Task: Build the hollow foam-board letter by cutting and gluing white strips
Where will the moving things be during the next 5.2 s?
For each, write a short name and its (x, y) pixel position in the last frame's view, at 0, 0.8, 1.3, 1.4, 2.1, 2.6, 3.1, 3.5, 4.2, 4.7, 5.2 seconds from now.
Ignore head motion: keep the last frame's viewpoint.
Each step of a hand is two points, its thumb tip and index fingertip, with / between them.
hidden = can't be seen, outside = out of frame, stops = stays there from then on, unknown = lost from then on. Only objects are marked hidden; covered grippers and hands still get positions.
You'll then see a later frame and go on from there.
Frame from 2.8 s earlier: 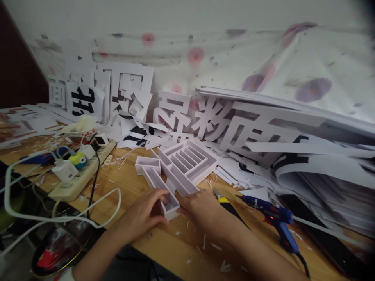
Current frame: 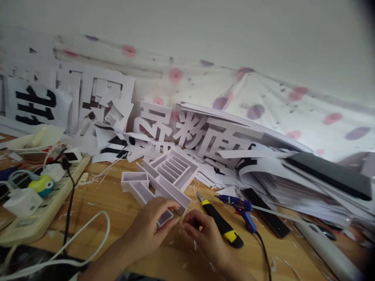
yellow and black utility knife: (220, 221) (220, 221) (220, 221) (220, 221) (217, 218) (223, 212) (223, 215) (221, 222) (210, 220) stops
left hand: (175, 218)/(180, 209) (172, 231)/(175, 221) (173, 230)/(176, 215) (175, 228)/(176, 213) (158, 200)/(161, 197) (154, 226)/(173, 204) (176, 219)/(180, 197) (181, 190)/(183, 183) (190, 207)/(197, 187) stops
right hand: (182, 223)/(183, 227) (174, 230)/(174, 236) (177, 232)/(177, 238) (178, 232)/(177, 236) (214, 219)/(212, 206) (219, 215)/(213, 210) (216, 216)/(209, 210) (215, 224)/(212, 224) (207, 222)/(205, 222) (207, 224)/(206, 225) (209, 225)/(206, 224)

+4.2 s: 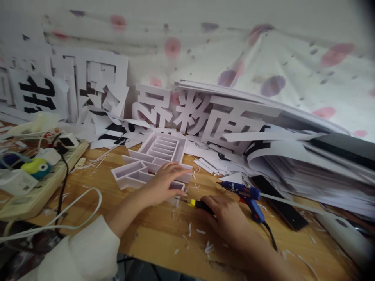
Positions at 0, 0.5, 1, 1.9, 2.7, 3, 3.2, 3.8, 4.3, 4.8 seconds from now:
yellow and black utility knife: (204, 207) (202, 208) (202, 208) (201, 210) (204, 208) (203, 209) (202, 209) (201, 209) (199, 216) (204, 219)
right hand: (203, 209)/(201, 208) (203, 211)/(203, 212) (206, 212)/(203, 211) (199, 213)/(202, 213) (204, 212)/(206, 212) (203, 211)/(205, 213) (201, 212)/(205, 214) (197, 210)/(203, 212) (205, 215)/(201, 217) (198, 223)/(205, 222)

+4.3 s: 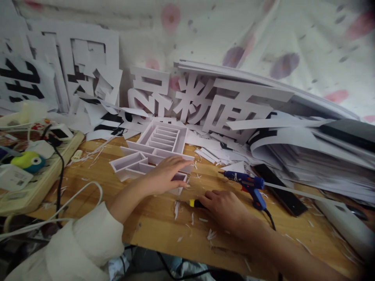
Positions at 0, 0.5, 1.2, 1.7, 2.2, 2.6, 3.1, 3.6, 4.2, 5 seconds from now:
yellow and black utility knife: (201, 205) (206, 208) (212, 201) (211, 198) (207, 198) (206, 198) (205, 198) (204, 201) stops
left hand: (187, 183)/(195, 164) (186, 184)/(195, 164) (179, 200)/(174, 172) (147, 212)/(156, 188) (152, 190)/(159, 174) (176, 171)/(178, 162) (177, 175)/(178, 160) stops
right hand: (207, 204)/(203, 205) (200, 212)/(207, 210) (203, 202)/(205, 205) (204, 198)/(206, 202) (202, 200)/(206, 204) (200, 199)/(205, 203) (202, 200)/(206, 203) (199, 203)/(205, 206) stops

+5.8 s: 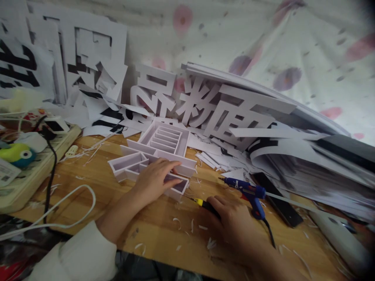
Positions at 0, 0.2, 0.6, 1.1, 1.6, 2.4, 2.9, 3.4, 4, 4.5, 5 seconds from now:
hollow white foam-board letter: (156, 154) (156, 154) (156, 153) (155, 155) (155, 154) (156, 154) (159, 156) (159, 157) (154, 161) (151, 173) (136, 170)
yellow and black utility knife: (209, 208) (205, 209) (203, 208) (211, 215) (207, 212) (215, 209) (221, 185) (240, 199) (240, 199) (240, 199) hidden
left hand: (179, 179)/(181, 164) (178, 179)/(181, 164) (178, 179)/(181, 164) (177, 177)/(180, 164) (178, 177)/(181, 164) (178, 178)/(181, 165) (144, 149)/(142, 138) (137, 155)/(145, 144) (125, 143)/(143, 136) (124, 157)/(143, 151) (107, 159)/(121, 150)
right hand: (204, 209)/(207, 212) (201, 209)/(206, 213) (200, 209)/(205, 212) (205, 216)/(208, 217) (200, 212)/(204, 214) (207, 211)/(211, 217) (216, 193)/(214, 177) (197, 180)/(192, 165) (172, 215)/(161, 193) (189, 211)/(178, 214) (205, 176)/(199, 179)

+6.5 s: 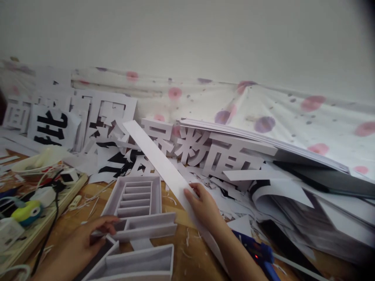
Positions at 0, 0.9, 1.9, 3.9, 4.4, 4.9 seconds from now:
hollow white foam-board letter: (134, 226) (130, 246) (138, 225) (143, 211) (138, 216) (138, 216)
long white foam-board strip: (177, 186) (197, 215) (207, 212) (135, 244) (176, 229) (176, 235)
left hand: (109, 233)/(119, 220) (137, 223)/(143, 209) (128, 229)/(167, 213) (131, 207)/(130, 184) unknown
right hand: (187, 189)/(186, 189) (205, 233)/(204, 226) (219, 254)/(212, 219) (176, 238)/(175, 240) (204, 211)/(201, 214) (184, 229)/(174, 217)

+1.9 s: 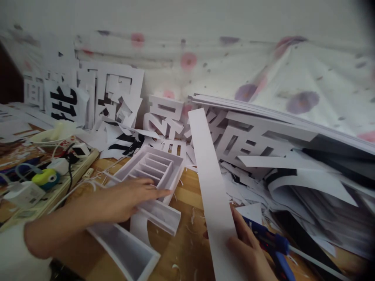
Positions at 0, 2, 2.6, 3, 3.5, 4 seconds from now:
hollow white foam-board letter: (141, 201) (147, 187) (143, 191) stops
long white foam-board strip: (214, 195) (137, 218) (180, 207) (180, 213) (200, 220) (200, 218)
left hand: (132, 202)/(172, 191) (136, 182)/(135, 161) unknown
right hand: (225, 236)/(219, 202) (180, 217)/(179, 219) (212, 194)/(208, 196) (189, 208)/(179, 196) (166, 229)/(167, 231) (167, 229)/(168, 232)

